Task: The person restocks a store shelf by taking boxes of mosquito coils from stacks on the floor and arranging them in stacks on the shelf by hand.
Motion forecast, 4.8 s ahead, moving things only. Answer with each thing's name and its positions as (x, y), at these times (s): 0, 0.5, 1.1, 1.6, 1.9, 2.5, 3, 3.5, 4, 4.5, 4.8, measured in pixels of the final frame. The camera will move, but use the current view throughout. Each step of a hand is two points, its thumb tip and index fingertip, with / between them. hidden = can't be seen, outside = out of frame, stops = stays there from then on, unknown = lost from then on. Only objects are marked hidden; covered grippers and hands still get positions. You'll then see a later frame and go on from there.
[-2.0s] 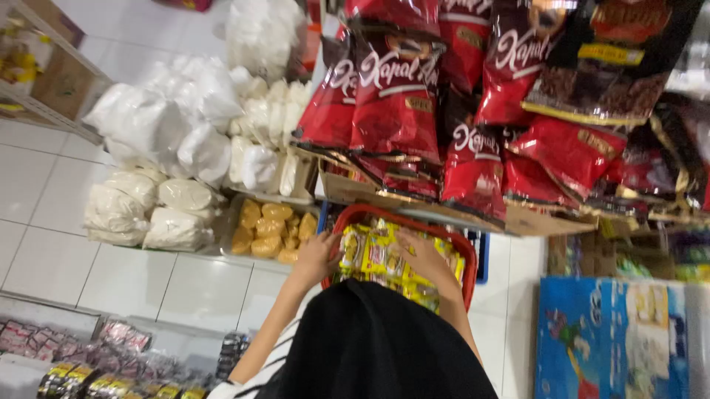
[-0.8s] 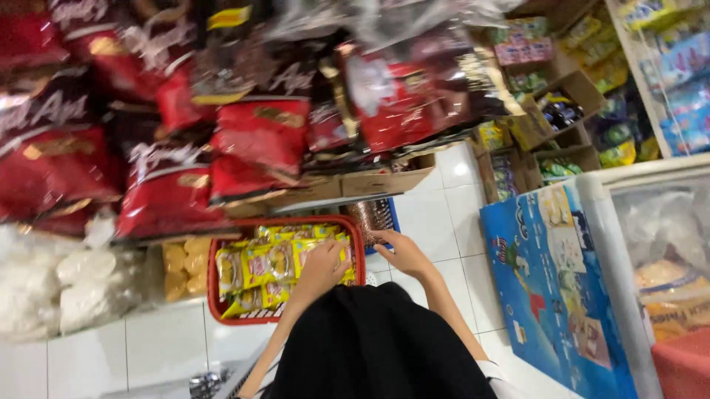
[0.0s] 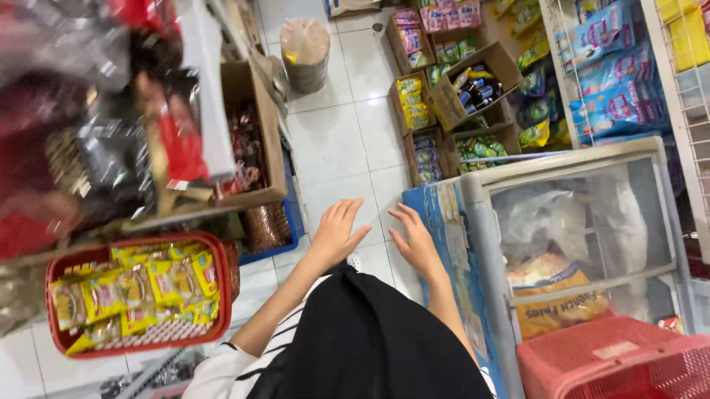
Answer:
left hand: (367, 230)/(358, 201) (353, 65)/(338, 36) outside outside outside outside outside outside outside outside outside
right hand: (392, 233)/(392, 212) (363, 57)/(357, 38) outside outside outside outside outside outside outside outside outside

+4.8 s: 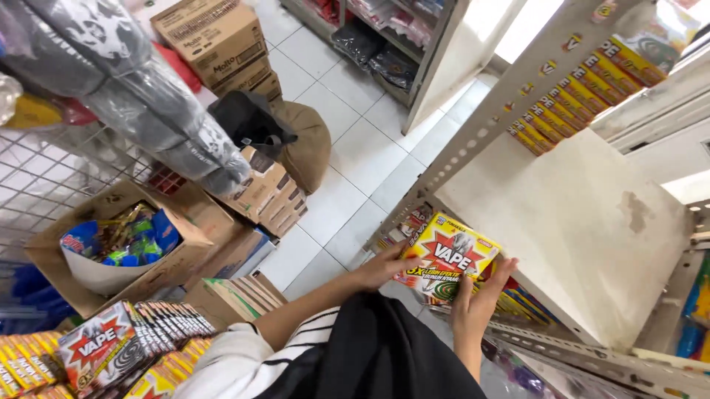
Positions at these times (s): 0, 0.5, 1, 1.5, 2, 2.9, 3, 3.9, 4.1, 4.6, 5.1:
yellow VAPE mosquito coil box: (449, 260) (488, 247) (524, 231) (618, 179) (668, 43) (694, 22) (701, 32) hidden hidden hidden hidden
yellow VAPE mosquito coil box: (150, 389) (150, 389) (150, 389) (150, 389) (150, 389) (150, 389) (150, 389) (150, 389) (150, 389) outside (206, 336)
left hand: (418, 259)/(426, 247) (461, 247)/(466, 231) (493, 227)/(497, 203) (551, 202)/(554, 147) (624, 32)/(610, 11) (581, 75)/(593, 14) (578, 92)/(585, 35) (200, 363)/(176, 349) outside outside (215, 381)/(201, 373)
right hand: (466, 275)/(512, 259) (489, 259)/(516, 231) (499, 273)/(541, 249) (572, 234)/(616, 224) (654, 71)/(705, 52) (597, 81)/(680, 63) (593, 82)/(684, 67) (325, 223)/(336, 203) (202, 355)/(183, 338) outside/(189, 363) (222, 347)/(217, 322)

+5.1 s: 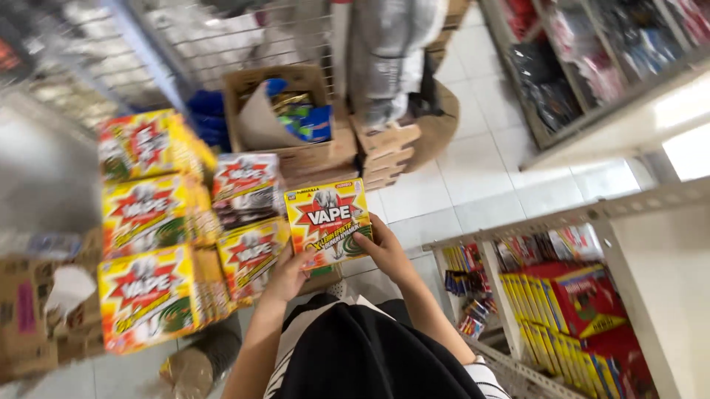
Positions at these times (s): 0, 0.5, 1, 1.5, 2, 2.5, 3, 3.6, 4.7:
yellow VAPE mosquito coil box: (328, 222) (547, 265) outside outside outside outside outside hidden hidden
yellow VAPE mosquito coil box: (253, 260) (253, 260) (253, 260) (253, 260) (253, 260) (253, 260) (253, 260) (253, 260) (265, 253)
left hand: (313, 261)/(313, 247) (500, 274)/(506, 253) outside outside outside outside outside (385, 249)/(375, 226) (282, 281)/(246, 274)
right hand: (355, 234)/(353, 215) (553, 271)/(602, 246) outside outside outside outside outside (450, 275)/(448, 243) (295, 253)/(295, 246)

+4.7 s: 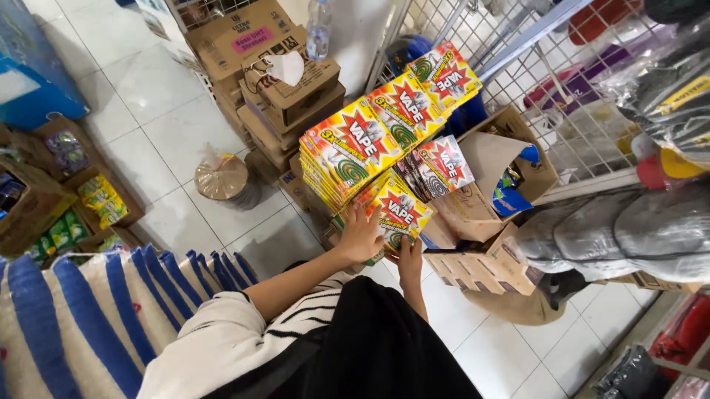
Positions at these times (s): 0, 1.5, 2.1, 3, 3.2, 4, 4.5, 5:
yellow VAPE mosquito coil box: (397, 213) outside outside hidden hidden hidden hidden hidden
yellow VAPE mosquito coil box: hidden (395, 204) (395, 204) (395, 204) (395, 204) (395, 204) (393, 207) (439, 242)
left hand: (381, 238)/(376, 205) outside outside outside outside (386, 238)/(383, 203) (377, 228)/(382, 191) (414, 231)/(419, 211)
right hand: (404, 237)/(405, 233) outside outside outside outside (410, 271)/(420, 257) (393, 230)/(403, 229) (435, 276)/(444, 266)

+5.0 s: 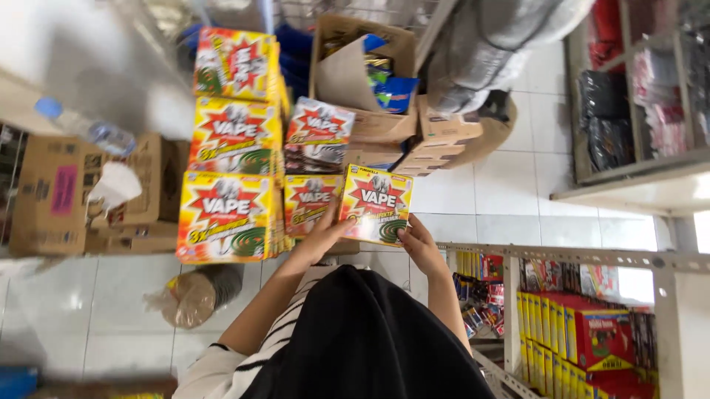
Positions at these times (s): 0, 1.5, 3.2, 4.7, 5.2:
yellow VAPE mosquito coil box: (376, 205) (647, 336) hidden outside hidden
left hand: (350, 221)/(339, 196) (599, 318)/(598, 293) outside outside outside
right hand: (400, 230)/(399, 212) (633, 366)/(690, 373) outside outside outside

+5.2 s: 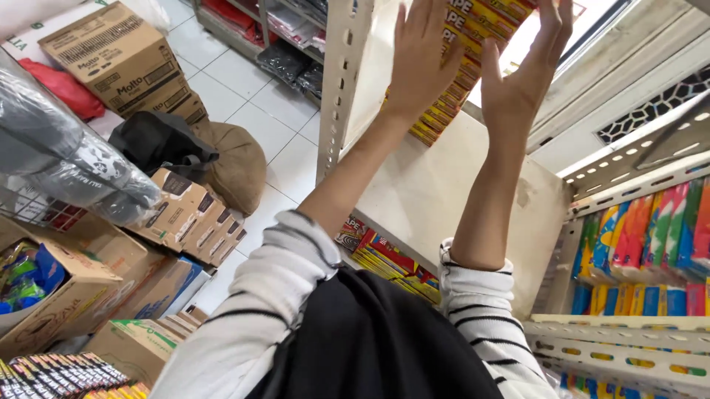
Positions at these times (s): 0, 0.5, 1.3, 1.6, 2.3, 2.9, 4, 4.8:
yellow VAPE mosquito coil box: outside outside outside outside outside (273, 297) hidden hidden
left hand: (461, 43)/outside (303, 251)/(297, 223) outside outside outside (260, 329)/(259, 297) (472, 9)/(467, 10) unknown
right hand: (493, 51)/outside (337, 282)/(327, 239) outside outside outside/(124, 398) (260, 317)/(250, 283) unknown

